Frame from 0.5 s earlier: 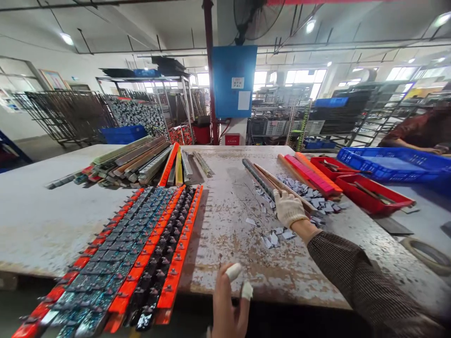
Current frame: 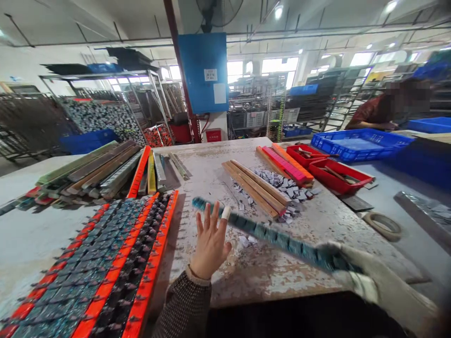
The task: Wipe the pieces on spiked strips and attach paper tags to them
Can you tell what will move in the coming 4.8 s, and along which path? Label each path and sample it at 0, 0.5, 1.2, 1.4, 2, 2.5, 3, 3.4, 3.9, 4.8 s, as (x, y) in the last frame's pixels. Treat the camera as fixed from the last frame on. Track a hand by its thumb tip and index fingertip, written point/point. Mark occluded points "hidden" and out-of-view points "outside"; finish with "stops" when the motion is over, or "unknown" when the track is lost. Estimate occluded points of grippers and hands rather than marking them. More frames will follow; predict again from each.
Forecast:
teal glittery slotted strip: (271, 237) (279, 261) (288, 256) (290, 251) (292, 238) (281, 243) (283, 252) (290, 243) (290, 243) (284, 241)
small white paper tag: hidden hidden (231, 228) (240, 234) (269, 269) (262, 286) (254, 289) hidden hidden hidden
left hand: (223, 241)/(229, 218) (259, 273)/(258, 261) (225, 227)/(231, 223) (239, 235)/(240, 233) (265, 274)/(251, 289) (261, 283)/(243, 305) (239, 327)/(235, 290) (260, 310)/(253, 286) (260, 309)/(252, 297) (257, 302)/(252, 292)

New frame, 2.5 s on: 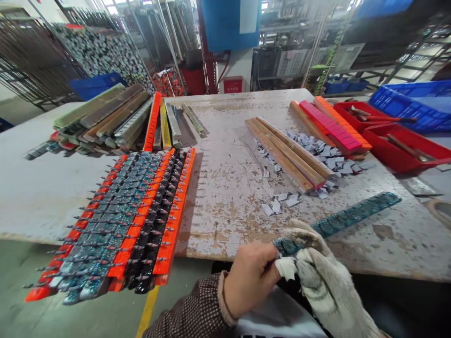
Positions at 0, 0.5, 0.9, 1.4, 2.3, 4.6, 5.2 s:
teal glittery slotted strip: (331, 225) (319, 230) (330, 221) (328, 221) (320, 218) (343, 212) (335, 219)
small white paper tag: (296, 264) (279, 260) hidden hidden hidden hidden hidden
small white paper tag: hidden hidden hidden hidden hidden (317, 254) (293, 252)
left hand: (297, 263)/(269, 276) (254, 280)/(253, 252) (277, 272)/(272, 251) (276, 271)/(269, 260) (275, 265)/(271, 256) (314, 255)/(286, 265) (273, 212)/(268, 205)
right hand: (301, 261)/(294, 263) (288, 259)/(289, 268) (283, 250)/(278, 252) (279, 249)/(274, 250) (281, 258)/(278, 255) unknown

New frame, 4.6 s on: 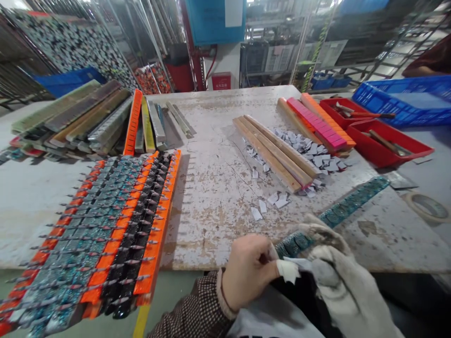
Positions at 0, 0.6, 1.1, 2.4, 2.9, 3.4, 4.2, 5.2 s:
teal glittery slotted strip: (329, 219) (322, 223) (317, 222) hidden (327, 216) (323, 217) (316, 214) (319, 204)
small white paper tag: (304, 266) (282, 260) (281, 258) hidden hidden hidden hidden hidden
small white paper tag: hidden hidden hidden hidden hidden hidden (264, 231) (283, 238)
left hand: (301, 268)/(273, 278) (262, 216)/(256, 209) (255, 222)/(259, 215) (316, 298)/(282, 297) (297, 255)/(289, 261) (268, 207)/(267, 202) (261, 238)/(264, 227) (276, 246)/(282, 230)

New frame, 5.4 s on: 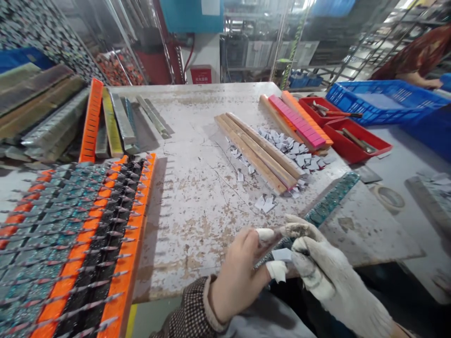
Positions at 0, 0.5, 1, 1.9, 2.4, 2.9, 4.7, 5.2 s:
teal glittery slotted strip: (311, 219) (310, 232) (319, 221) (315, 221) (325, 223) (317, 226) (366, 203) (369, 205)
small white paper tag: (282, 254) (330, 320) hidden hidden hidden hidden hidden hidden
small white paper tag: hidden hidden hidden (277, 220) (294, 252) (322, 275) hidden hidden
left hand: (280, 261)/(274, 248) (344, 337)/(293, 329) (327, 275)/(292, 279) (269, 220)/(273, 218) (309, 259)/(293, 252) (331, 286)/(297, 295) unknown
right hand: (293, 251)/(290, 257) (314, 293)/(309, 266) (316, 260)/(301, 254) (287, 243)/(279, 241) (303, 250)/(300, 255) (335, 272)/(321, 258) (328, 209)/(313, 218) (333, 234)/(324, 232)

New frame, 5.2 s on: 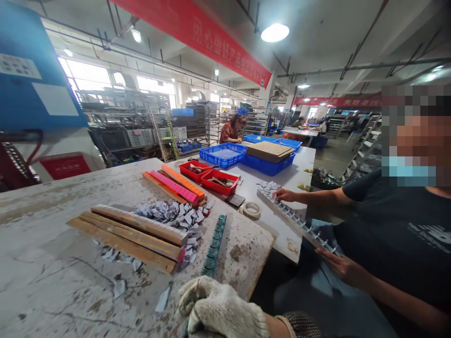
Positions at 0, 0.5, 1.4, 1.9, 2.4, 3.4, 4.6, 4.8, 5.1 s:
teal glittery slotted strip: (210, 263) (199, 303) (205, 325) (208, 331) (209, 325) hidden (206, 331) stops
small white paper tag: hidden hidden hidden (167, 317) outside outside hidden hidden hidden
right hand: (187, 328)/(185, 328) outside outside outside outside unknown

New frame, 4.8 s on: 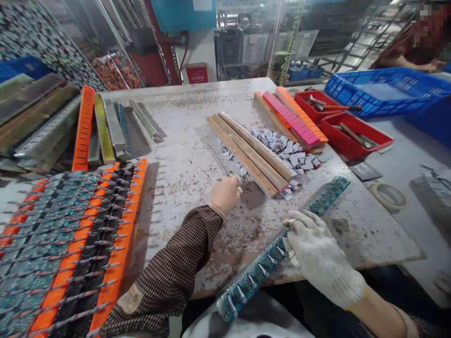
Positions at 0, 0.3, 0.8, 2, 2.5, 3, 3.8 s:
teal glittery slotted strip: (283, 243) (284, 242) (287, 240) hidden (294, 235) (290, 237) (286, 243)
small white paper tag: hidden hidden hidden (308, 280) (314, 255) (317, 240) hidden
handful of white paper tags: hidden hidden hidden (228, 160) (228, 160) (231, 154) (251, 213)
left hand: (235, 188)/(236, 186) (237, 183)/(230, 176) (241, 181)/(237, 173) (316, 302)/(278, 302) (304, 271)/(289, 280) (234, 163)/(229, 149) (245, 211)/(246, 199)
right hand: (290, 236)/(285, 234) (290, 241)/(291, 244) (307, 242)/(307, 245) unknown

